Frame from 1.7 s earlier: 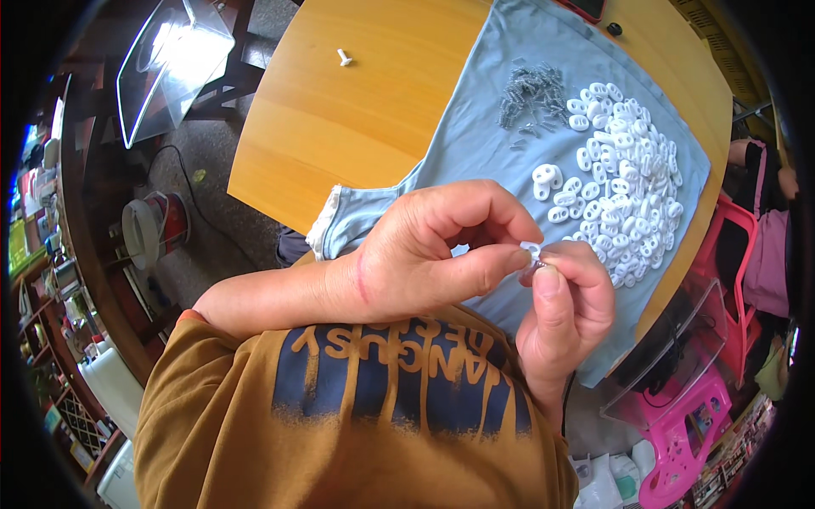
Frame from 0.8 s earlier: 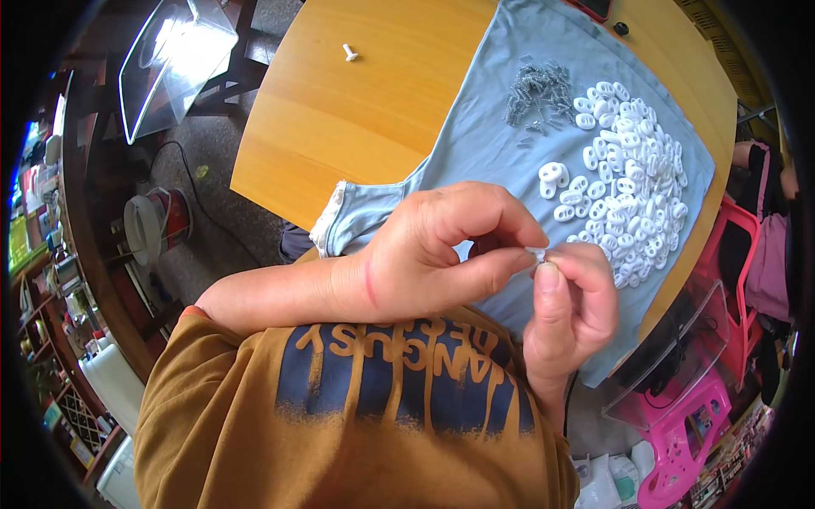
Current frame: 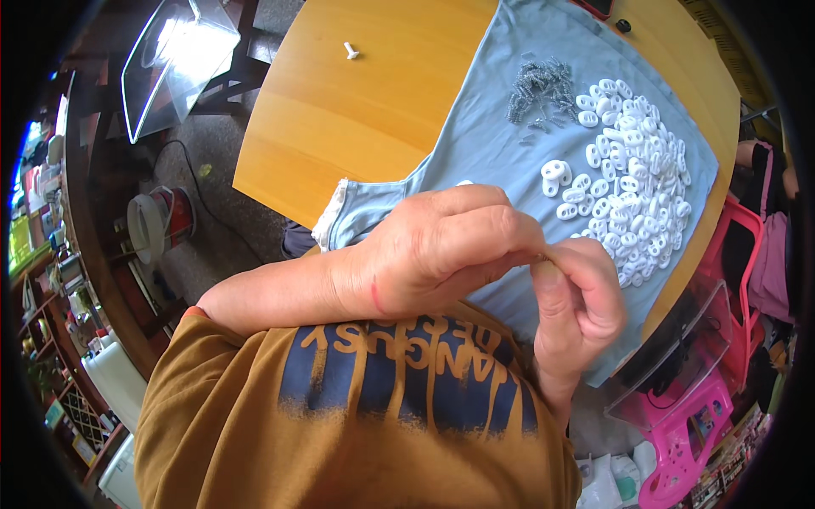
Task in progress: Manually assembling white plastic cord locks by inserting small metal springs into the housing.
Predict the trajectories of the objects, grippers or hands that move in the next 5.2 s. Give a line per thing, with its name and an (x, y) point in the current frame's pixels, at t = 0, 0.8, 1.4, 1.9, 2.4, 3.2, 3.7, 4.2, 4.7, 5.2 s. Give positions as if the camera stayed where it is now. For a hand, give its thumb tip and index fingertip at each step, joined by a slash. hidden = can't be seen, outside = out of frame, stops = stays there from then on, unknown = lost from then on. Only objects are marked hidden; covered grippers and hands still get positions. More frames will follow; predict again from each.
white cord lock plunger: hidden (529, 256) (474, 235) (477, 219) (462, 207) (447, 204) (449, 203) (460, 201) (510, 217) (505, 220)
small metal spring: hidden (536, 264) hidden hidden hidden (460, 211) (462, 209) (477, 209) (530, 218) (524, 221)
white oval cord lock housing: (554, 169) (554, 169) (554, 169) (554, 169) (554, 169) (554, 169) (540, 160) (555, 184) (552, 210) (546, 224)
left hand: (512, 256)/(536, 243) (509, 267)/(524, 242) (463, 245)/(468, 226) (469, 231)/(469, 208) (451, 218)/(449, 200) (435, 211)/(444, 194) (438, 209)/(441, 194) (445, 210)/(467, 173) (503, 237)/(522, 201) (499, 237)/(512, 202)
right hand: (534, 262)/(543, 249) (534, 266)/(546, 252) (499, 255)/(498, 253) (500, 245)/(498, 234) (532, 302)/(545, 277) (613, 388)/(622, 333) (552, 177)/(562, 152) (567, 189)/(573, 172) (576, 234)/(568, 194) (566, 229)/(555, 201)

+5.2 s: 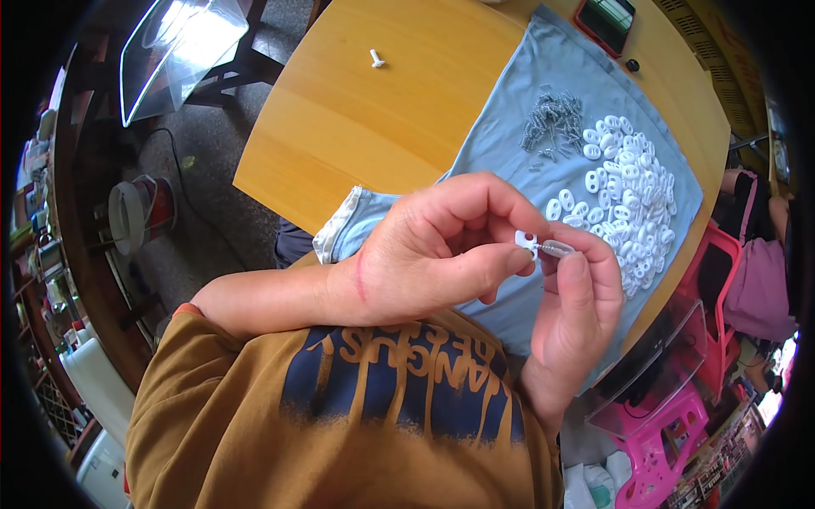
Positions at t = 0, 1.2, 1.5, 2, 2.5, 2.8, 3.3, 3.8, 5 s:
white cord lock plunger: (526, 244) (529, 251) (527, 252) (538, 260) (537, 256) (534, 256) (538, 262) (543, 267) (520, 146)
white oval cord lock housing: (559, 249) (550, 256) (545, 256) (554, 256) (555, 254) (555, 253) (552, 255) (556, 264) (530, 150)
left hand: (520, 260)/(533, 229) (523, 268)/(536, 240) (519, 270)/(535, 226) (520, 279)/(547, 234) (523, 268)/(543, 239) (520, 269)/(534, 245) (519, 279)/(554, 218) (522, 284)/(558, 234) (511, 157)/(521, 132)
right hand: (576, 255)/(566, 228) (552, 260)/(564, 236) (551, 263)/(553, 236) (559, 270)/(562, 225) (548, 268)/(565, 229) (555, 269)/(564, 229) (548, 278)/(568, 222) (552, 284)/(568, 224) (525, 246)/(543, 217)

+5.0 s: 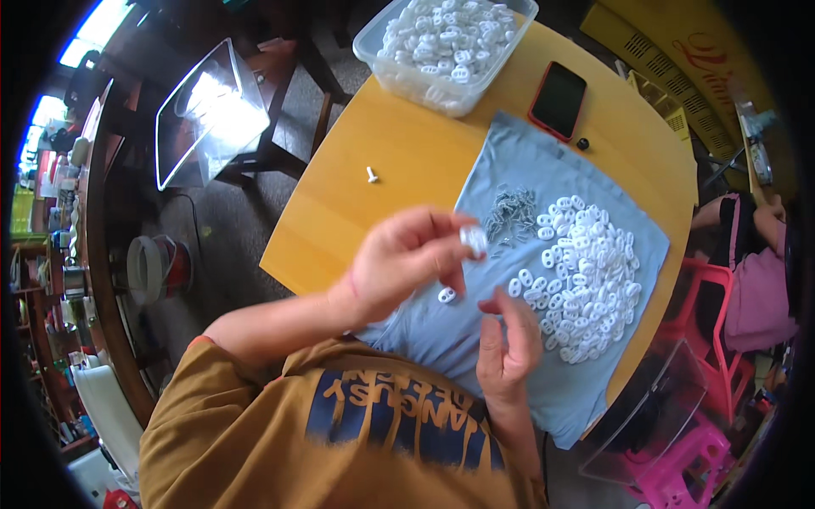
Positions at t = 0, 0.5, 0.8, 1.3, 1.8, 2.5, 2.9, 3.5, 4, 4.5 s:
small metal spring: hidden hidden hidden hidden (508, 303) (518, 310) (523, 310) (513, 313) (486, 355) hidden
left hand: (463, 248)/(473, 227) (464, 200)/(473, 180) (476, 260)/(490, 253) (483, 245)/(486, 241) (485, 305)/(490, 301) (499, 328)/(498, 311) (512, 326)/(512, 312) (503, 316)/(500, 316) (484, 270)/(479, 270) (494, 270)/(497, 264)
right hand: (488, 315)/(500, 290) (438, 341)/(442, 327) (426, 361)/(426, 351) (438, 352)/(443, 341) (508, 318)/(508, 304) (531, 311)/(521, 303) (537, 312)/(528, 302) (522, 319)/(519, 307) (490, 350)/(493, 351) (425, 400)/(439, 394)

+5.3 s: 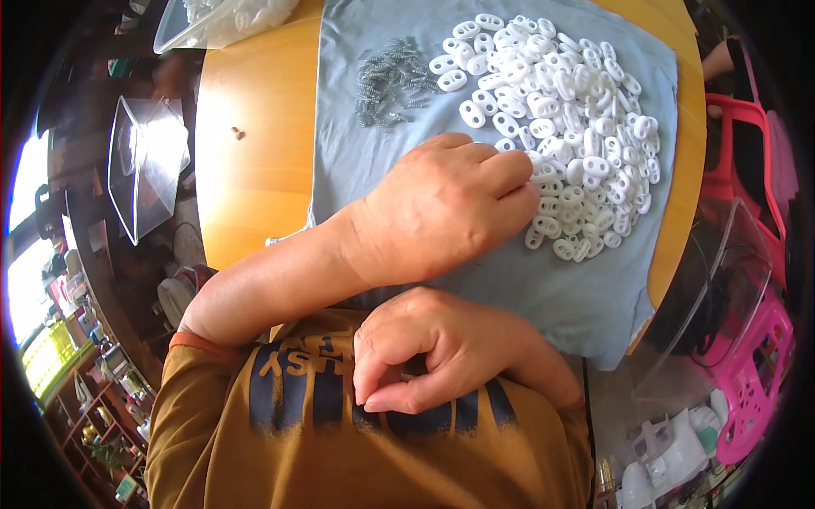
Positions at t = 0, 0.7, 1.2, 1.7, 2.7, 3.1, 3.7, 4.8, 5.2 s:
small metal spring: hidden hidden (420, 260) (421, 260) (427, 248) (429, 256) (413, 253) (375, 254) (370, 255)
white cord lock plunger: hidden (456, 192) (392, 262) (394, 261) (409, 247) (408, 257) (403, 251) (360, 251) (352, 252)
left hand: (490, 215)/(525, 193) (448, 208)/(456, 186) (380, 269)/(385, 252) (387, 268)/(385, 252) (399, 268)/(395, 252) (386, 275)/(394, 255) (393, 266)/(393, 249) (345, 252)/(352, 234) (336, 259)/(340, 233)
right hand: (376, 404)/(376, 401) (443, 326)/(437, 315) (435, 261)/(423, 254) (431, 262)/(425, 254) (429, 255)/(427, 239) (428, 263)/(429, 240) (421, 260)/(421, 255) (428, 237)/(429, 218) (406, 260)/(401, 242)

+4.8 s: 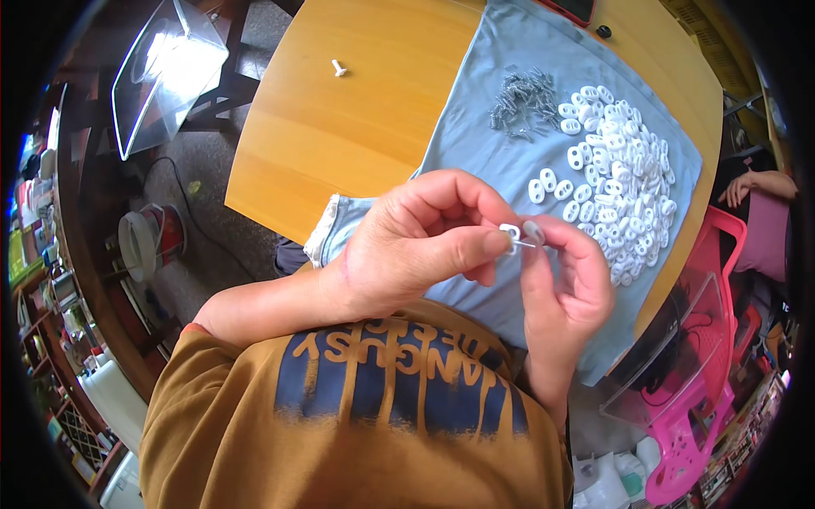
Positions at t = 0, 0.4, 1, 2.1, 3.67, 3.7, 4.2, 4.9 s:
small metal spring: (526, 244) (538, 245) (504, 231) (539, 257) hidden hidden hidden hidden
white cord lock plunger: (509, 238) (519, 238) (493, 226) (525, 250) (529, 252) (529, 252) (534, 259) (536, 272)
left hand: (499, 235)/(500, 221) (501, 240)/(508, 217) (486, 224)/(488, 208) (512, 246)/(521, 228) (514, 262)/(538, 228) (512, 263)/(539, 226) (512, 271)/(544, 227) (512, 286)/(542, 255)
right hand: (531, 242)/(544, 228) (510, 256)/(517, 240) (514, 250)/(515, 215) (566, 269)/(565, 224) (555, 264)/(558, 232) (556, 263)/(557, 231) (533, 278)/(552, 226) (550, 290)/(547, 241)

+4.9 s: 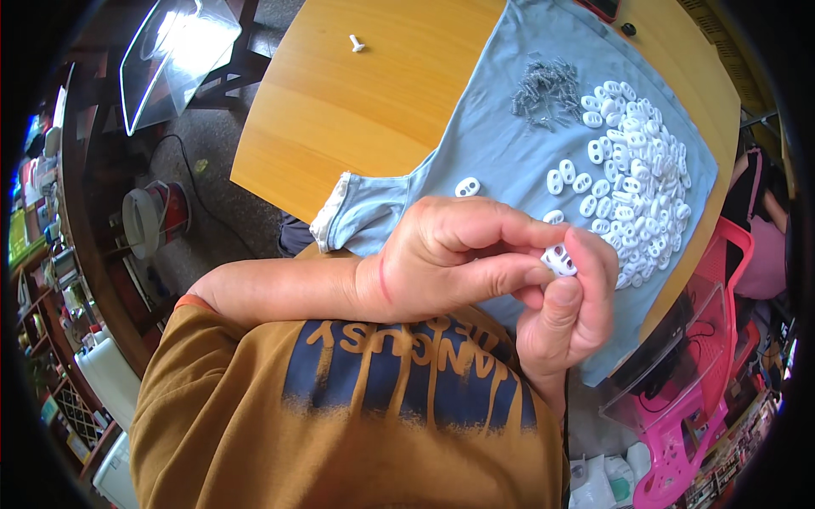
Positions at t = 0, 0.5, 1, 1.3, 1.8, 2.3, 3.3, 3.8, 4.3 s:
white cord lock plunger: (553, 262) (542, 240) hidden hidden hidden hidden hidden hidden hidden
white oval cord lock housing: (562, 258) (549, 239) hidden hidden hidden hidden hidden hidden hidden
left hand: (527, 275)/(559, 245) (527, 245)/(548, 225) outside unknown
right hand: (566, 282)/(565, 230) (546, 263)/(555, 215) (524, 235)/(536, 200) (504, 232)/(520, 209) (468, 265)/(476, 251) (452, 269)/(461, 253) (524, 243)/(542, 222) (539, 253)/(548, 237) (536, 286)/(547, 288)

